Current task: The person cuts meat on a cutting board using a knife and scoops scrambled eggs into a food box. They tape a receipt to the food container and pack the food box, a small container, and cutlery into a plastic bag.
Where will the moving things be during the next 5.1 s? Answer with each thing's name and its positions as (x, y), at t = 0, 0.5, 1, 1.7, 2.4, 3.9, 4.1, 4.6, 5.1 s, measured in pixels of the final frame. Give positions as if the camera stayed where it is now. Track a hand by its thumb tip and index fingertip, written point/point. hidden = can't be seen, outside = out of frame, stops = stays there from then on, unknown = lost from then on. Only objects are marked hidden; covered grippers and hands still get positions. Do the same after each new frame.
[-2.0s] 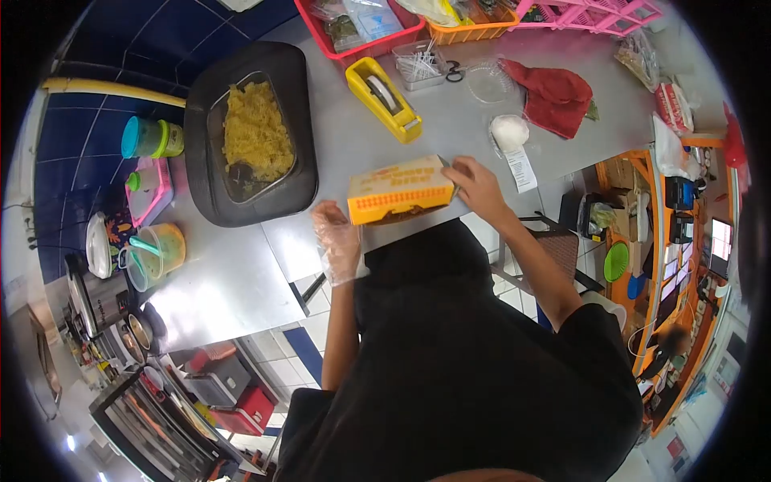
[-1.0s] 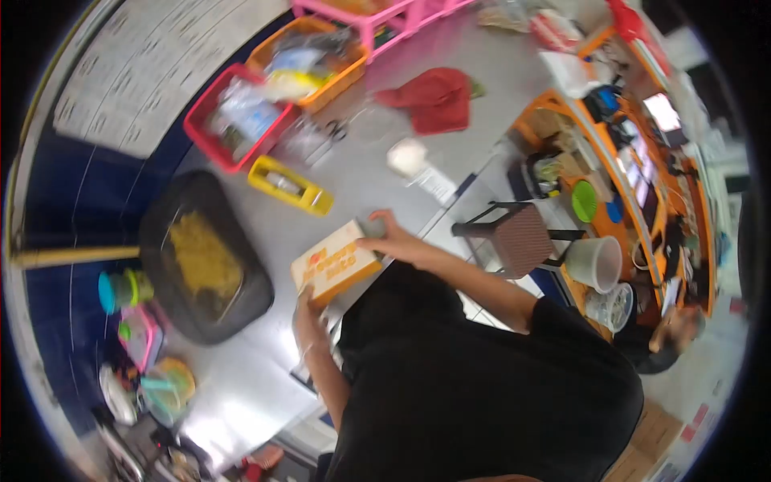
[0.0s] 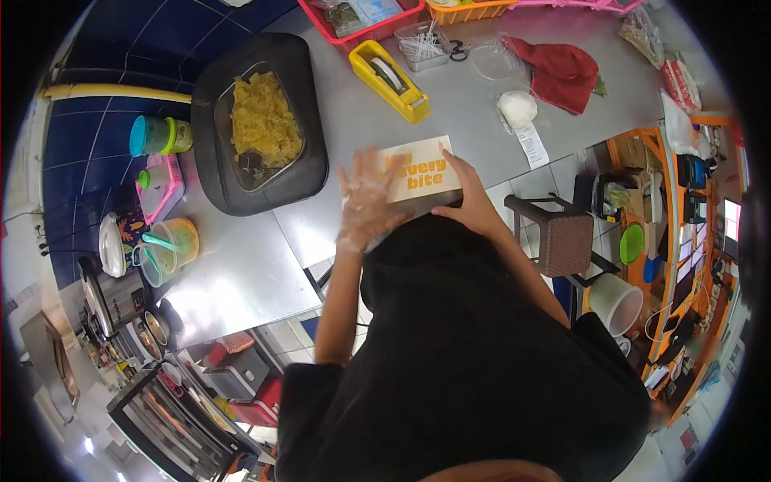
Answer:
yellow and white printed food box: (418, 172) (407, 163) (404, 157) (404, 158) (410, 163) (409, 169) (393, 162) (399, 163) (403, 161)
left hand: (406, 202)/(397, 155) (410, 196)/(420, 155) (412, 198)/(424, 159) (426, 196)/(423, 159) (412, 182)/(365, 164) (395, 178)/(367, 171) (372, 176)/(373, 167) (375, 180)/(374, 171) (377, 180)/(380, 169)
right hand: (440, 195)/(446, 155) (440, 192)/(426, 173) (436, 191)/(424, 175) (453, 187)/(435, 176) (411, 86)/(413, 88) (476, 143)/(470, 148) (449, 172)/(445, 172) (418, 183)/(427, 181) (427, 192)/(427, 179)

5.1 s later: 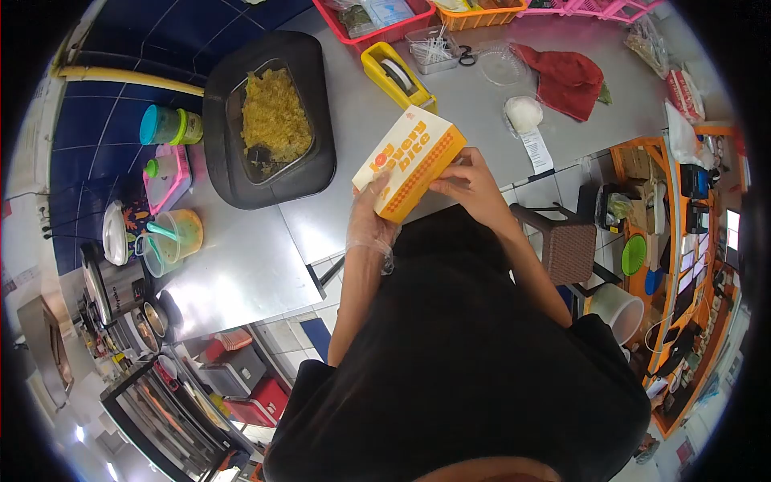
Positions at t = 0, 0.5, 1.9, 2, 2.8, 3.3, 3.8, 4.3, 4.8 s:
yellow and white printed food box: (410, 161) (426, 176) (361, 186) stops
small clear lidded rice container: (523, 114) (523, 114) (523, 114) (523, 114) (523, 122) (490, 144) (450, 148) (444, 145) (450, 141)
white paper receipt: (536, 151) (536, 151) (588, 130) (600, 120) (547, 100) (520, 121) (451, 126) (450, 126) (517, 71)
left hand: (384, 174)/(387, 165) (394, 182)/(405, 175) (491, 80)/(461, 79) (479, 73)/(459, 71) (506, 112)/(505, 111) (491, 137)/(455, 130) (443, 136)/(419, 135) (437, 133)/(426, 132) (463, 151)/(426, 119)
right hand: (432, 188)/(433, 176) (440, 192)/(439, 169) (587, 140)/(585, 134) (597, 124)/(592, 116) (534, 107)/(538, 89) (500, 111)/(497, 99) (404, 89)/(416, 92) (414, 92)/(420, 95) (610, 94)/(612, 76)

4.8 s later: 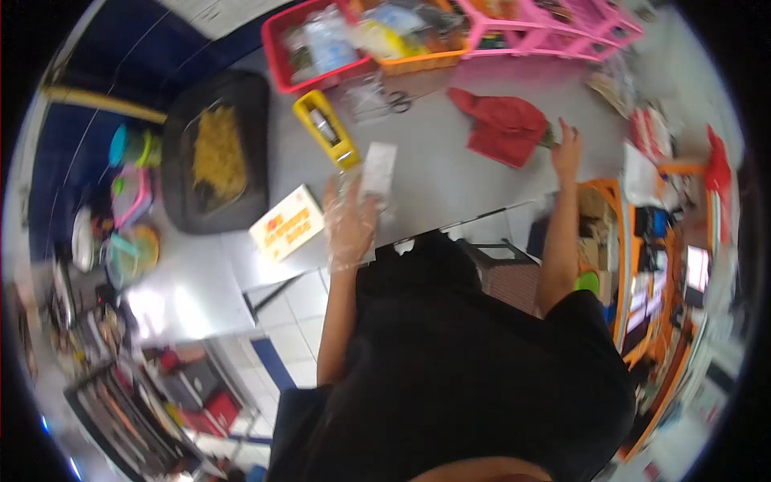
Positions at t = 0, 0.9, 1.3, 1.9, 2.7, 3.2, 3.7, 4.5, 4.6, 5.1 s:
small clear lidded rice container: (365, 193) (369, 206) (377, 203) (383, 199) (394, 197) (388, 192) (382, 187) (369, 193) stops
white paper receipt: (378, 171) (378, 171) (378, 171) (372, 141) (377, 185) (362, 181) (363, 185) (348, 191) (349, 191) (340, 178)
small green sauce packet: (548, 136) (447, 170) (377, 198) (383, 191) hidden hidden (378, 170) hidden hidden hidden
left hand: (372, 205)/(339, 174) (373, 197)/(359, 163) (387, 227)/(379, 191) (390, 205)/(360, 199) (367, 205)/(358, 182) (376, 198)/(354, 186) (376, 186)/(349, 181) (354, 192)/(337, 187) (354, 192)/(334, 188) (344, 185)/(341, 175)
right hand: (553, 139)/(557, 121) (381, 201)/(369, 186) (417, 167)/(412, 159) (396, 154)/(408, 141) (406, 191)/(395, 163) (404, 184)/(392, 166) (406, 191)/(377, 174) (334, 149)/(341, 153) (334, 150)/(340, 155) (378, 216)/(385, 216)

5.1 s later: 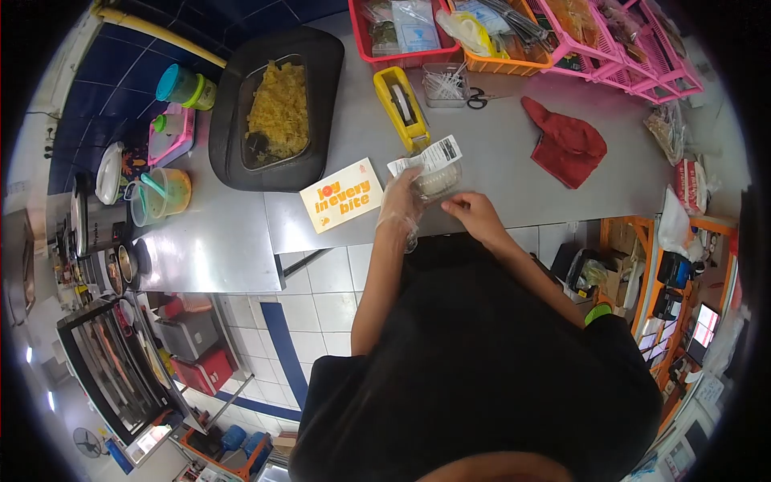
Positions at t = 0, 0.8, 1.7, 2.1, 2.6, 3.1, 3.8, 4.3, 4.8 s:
small clear lidded rice container: (435, 176) (442, 172) (436, 195) (438, 207) (466, 199) (512, 171) (489, 160) stops
white paper receipt: (425, 159) (428, 161) (439, 194) (435, 216) (458, 224) (509, 187) (491, 161) stops
clear plastic carrier bag: hidden hidden hidden hidden hidden hidden (677, 226) (677, 226) (732, 248)
left hand: (417, 167)/(411, 156) (423, 169)/(428, 163) (430, 204)/(419, 177) (424, 210)/(422, 187) (441, 199)/(440, 185) (502, 183)/(492, 157) (543, 159)/(528, 145) (638, 164)/(631, 149) (684, 175)/(679, 161)
right hand: (442, 205)/(447, 206) (465, 182)/(473, 175) (420, 152)/(420, 155) (441, 182)/(434, 178) (477, 184)/(467, 176) (537, 136)/(518, 139) (678, 242)/(676, 241) (679, 229)/(679, 229) unknown

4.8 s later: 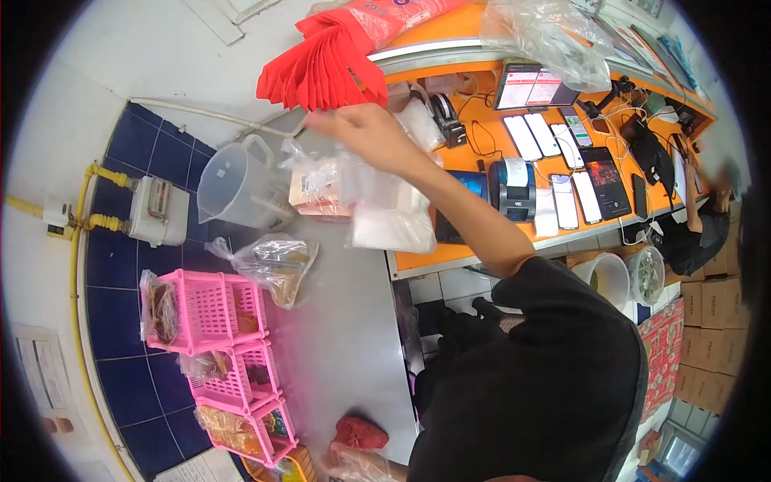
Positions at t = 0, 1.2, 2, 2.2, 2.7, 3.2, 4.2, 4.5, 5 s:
yellow and white printed food box: outside outside outside outside outside outside (347, 467) (372, 434) (375, 408)
clear plastic carrier bag: (367, 175) (361, 356) (364, 391) (362, 383) (371, 464) (379, 459) (397, 447) (376, 434) (372, 422)
left hand: (321, 435)/(311, 438) (367, 372)/(369, 374) (337, 418)/(348, 410) (373, 446)/(374, 433) (381, 481)/(367, 478) (389, 454)/(380, 447) (363, 470)/(361, 457) (366, 466)/(366, 458) (367, 466)/(370, 456)
right hand: (311, 142)/(341, 151) (380, 374)/(379, 363) (379, 376)/(361, 365) (366, 372)/(347, 367) (376, 449)/(359, 442) outside (375, 465)/(327, 471) (393, 419)/(356, 443) (389, 390)/(354, 415)

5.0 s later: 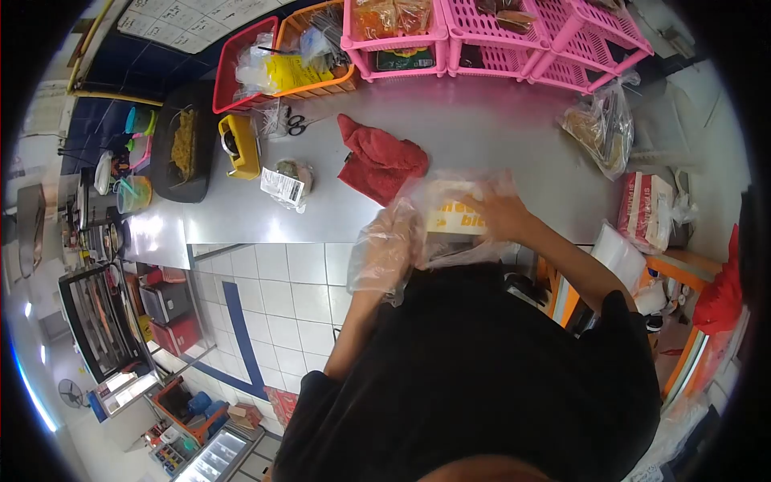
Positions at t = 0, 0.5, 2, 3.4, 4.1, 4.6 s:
yellow and white printed food box: (458, 214) (457, 214) (448, 230) (444, 220) stops
small clear lidded rice container: (289, 181) (289, 181) (463, 214) hidden hidden (452, 226)
white paper receipt: (282, 187) (282, 187) (458, 223) hidden hidden hidden
clear plastic carrier bag: (455, 219) (494, 229) (452, 232) (464, 230) stops
clear plastic cutlery packet: hidden hidden hidden (249, 76) (264, 45) (439, 180)
left hand: (409, 223)/(415, 220) (431, 250)/(437, 241) (412, 193)/(440, 195) (251, 141)/(260, 139) (244, 79)/(231, 71) (406, 192)/(403, 173)
right hand: (483, 238)/(454, 188) (332, 189)/(318, 155) (479, 248)/(454, 195) (251, 80)/(254, 76) (277, 3)/outside (468, 206)/(467, 201)

